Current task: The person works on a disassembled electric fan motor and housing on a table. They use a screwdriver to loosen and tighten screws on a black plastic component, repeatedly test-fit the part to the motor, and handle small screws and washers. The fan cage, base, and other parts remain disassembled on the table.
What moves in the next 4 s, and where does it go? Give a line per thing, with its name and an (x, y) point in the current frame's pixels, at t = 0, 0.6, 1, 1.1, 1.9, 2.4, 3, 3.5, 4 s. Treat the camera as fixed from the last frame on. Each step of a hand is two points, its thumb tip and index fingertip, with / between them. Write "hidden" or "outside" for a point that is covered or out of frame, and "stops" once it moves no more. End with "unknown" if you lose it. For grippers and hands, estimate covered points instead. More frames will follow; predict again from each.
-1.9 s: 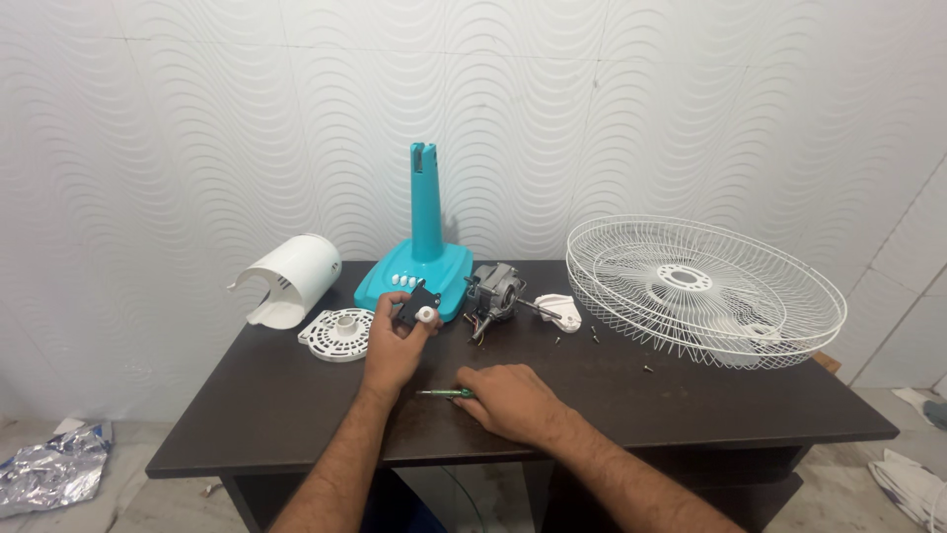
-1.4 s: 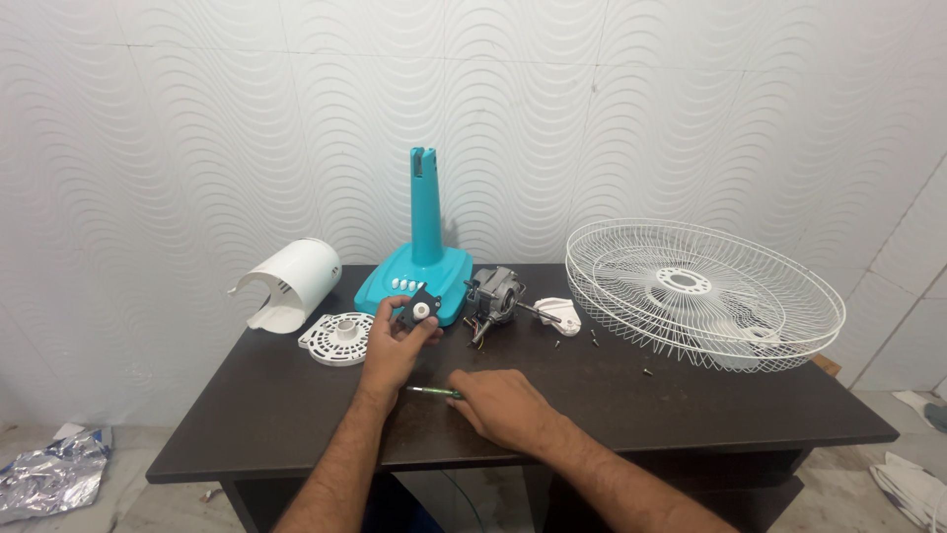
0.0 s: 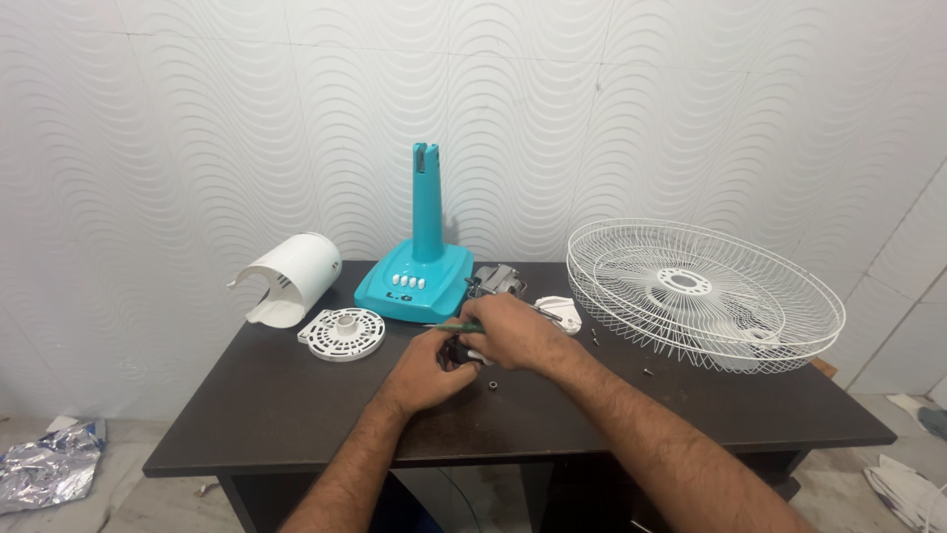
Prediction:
green screwdriver: (459, 327) (450, 332) (456, 336) (458, 339) (502, 342) (494, 343) (491, 341) (492, 343) (504, 336)
right hand: (465, 341)/(468, 329) (454, 345)/(463, 333) (453, 354)/(467, 333) (454, 355)/(466, 333) (507, 344)/(510, 334) (502, 339)/(507, 333) (505, 329)/(515, 335) (508, 340)/(521, 343) (504, 343)/(514, 325)

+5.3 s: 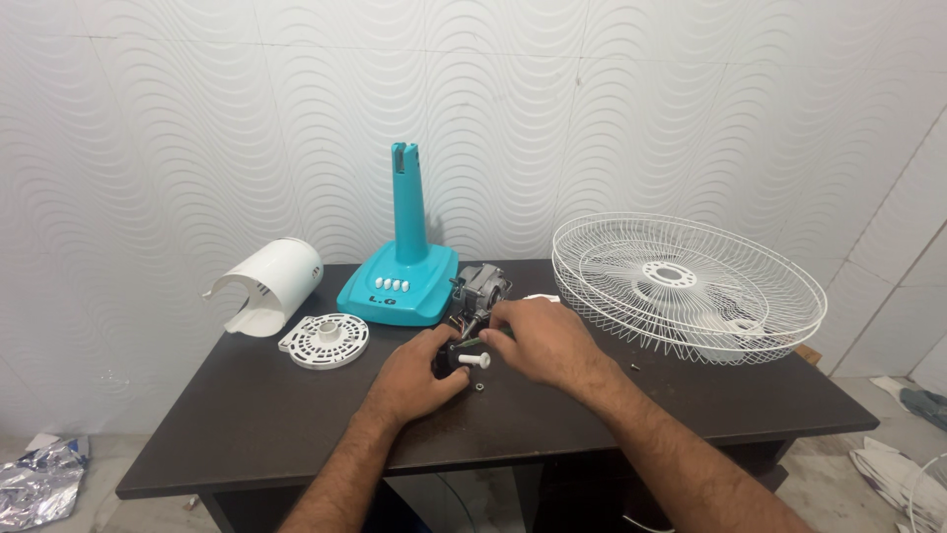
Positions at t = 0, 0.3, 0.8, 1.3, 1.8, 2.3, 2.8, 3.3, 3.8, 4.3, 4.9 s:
black plastic gearbox with white knob: (450, 358) (449, 358) (449, 357) (448, 357) (449, 357) (449, 358) (448, 352) (435, 335) (444, 355) (454, 361) (456, 358)
left hand: (463, 375)/(457, 340) (465, 375)/(457, 343) (463, 375)/(456, 338) (464, 374)/(456, 340) (464, 373)/(456, 338) (465, 373)/(457, 338) (463, 368)/(457, 334) (451, 355)/(445, 316) (460, 370)/(450, 332) (469, 376)/(460, 338) (469, 373)/(461, 338)

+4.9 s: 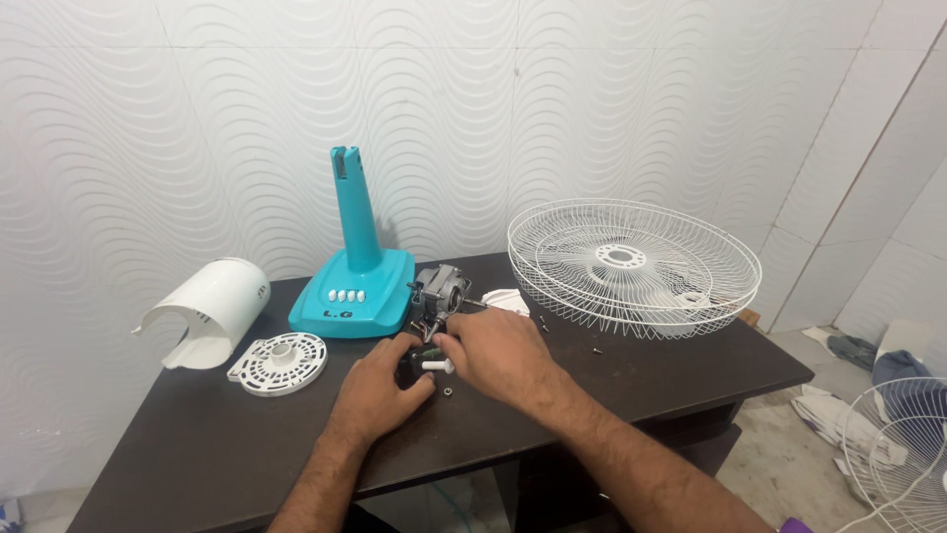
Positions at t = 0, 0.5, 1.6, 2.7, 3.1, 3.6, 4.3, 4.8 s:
green screwdriver: (434, 352) (442, 353) (438, 350) (495, 360) (485, 366) (481, 370) (489, 376) (488, 375)
right hand: (441, 344)/(458, 345) (444, 358)/(452, 340) (447, 336)/(466, 345) (493, 369)/(493, 356) (488, 376)/(487, 361) (487, 379)/(487, 367) stops

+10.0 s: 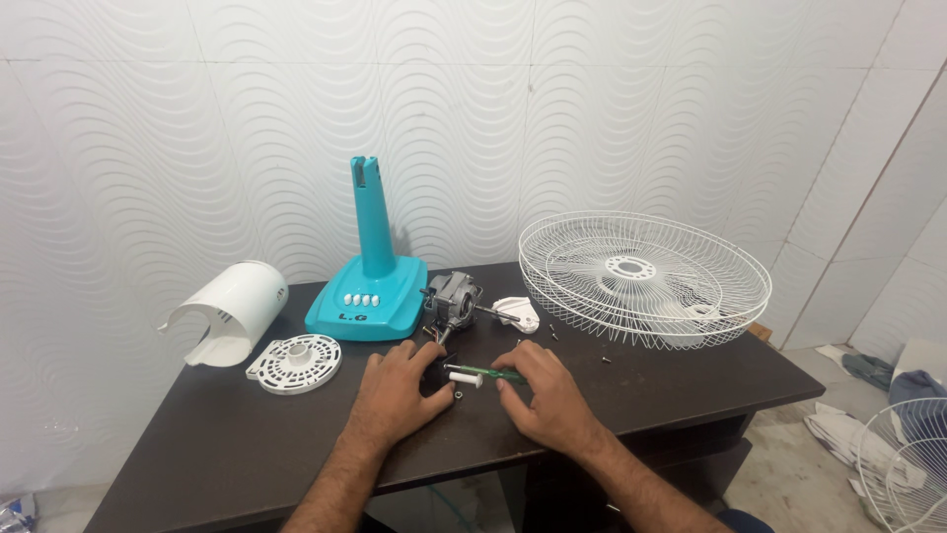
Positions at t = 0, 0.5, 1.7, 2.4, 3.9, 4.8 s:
black plastic gearbox with white knob: (438, 375) (437, 375) (439, 377) (438, 376) (428, 333) (507, 345)
left hand: (451, 391)/(439, 355) (451, 394)/(439, 357) (451, 394)/(440, 357) (450, 392)/(440, 355) (434, 356)/(410, 308) (446, 357)/(434, 326)
right hand: (501, 384)/(498, 368) (500, 385)/(498, 372) (491, 385)/(496, 368) (492, 381)/(499, 377) (552, 344)/(566, 318) (512, 363)/(519, 325)

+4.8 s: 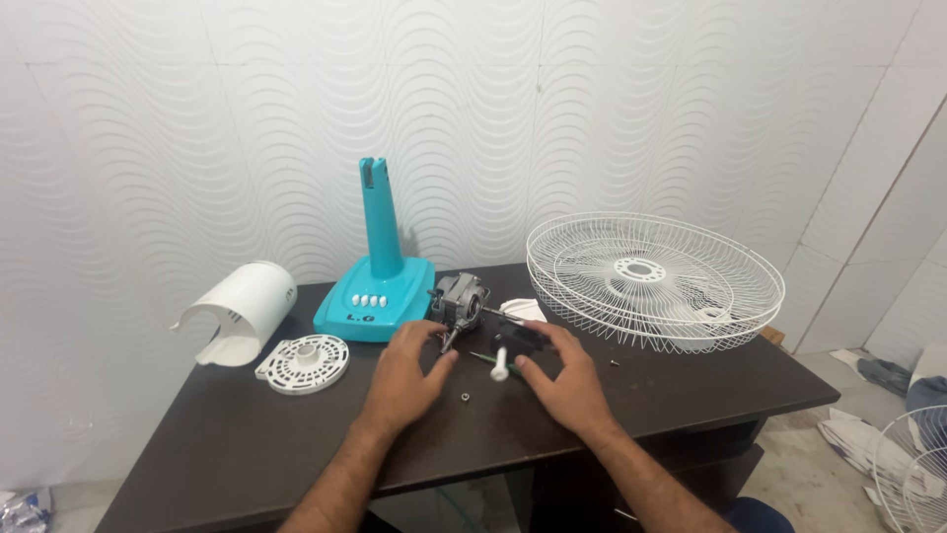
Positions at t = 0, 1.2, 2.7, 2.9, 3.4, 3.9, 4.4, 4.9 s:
black plastic gearbox with white knob: (515, 343) (555, 315) (551, 318) (546, 318) (544, 328) (534, 334) (527, 340) (544, 333)
gray metal fan motor: (460, 302) (453, 317) (451, 324) (450, 323) (443, 326) stops
left hand: (454, 355)/(442, 324) (450, 332)/(416, 294) (465, 343)/(422, 317) (466, 339)/(417, 313) (457, 328)/(417, 321) (443, 323)/(419, 321) (454, 332)/(419, 324) (448, 328)/(408, 324)
right hand: (520, 362)/(528, 323) (558, 331)/(565, 316) (557, 333)/(566, 320) (554, 333)/(561, 320) (545, 342)/(558, 317) (546, 344)/(539, 327) (549, 348)/(532, 341) (548, 347)/(559, 326)

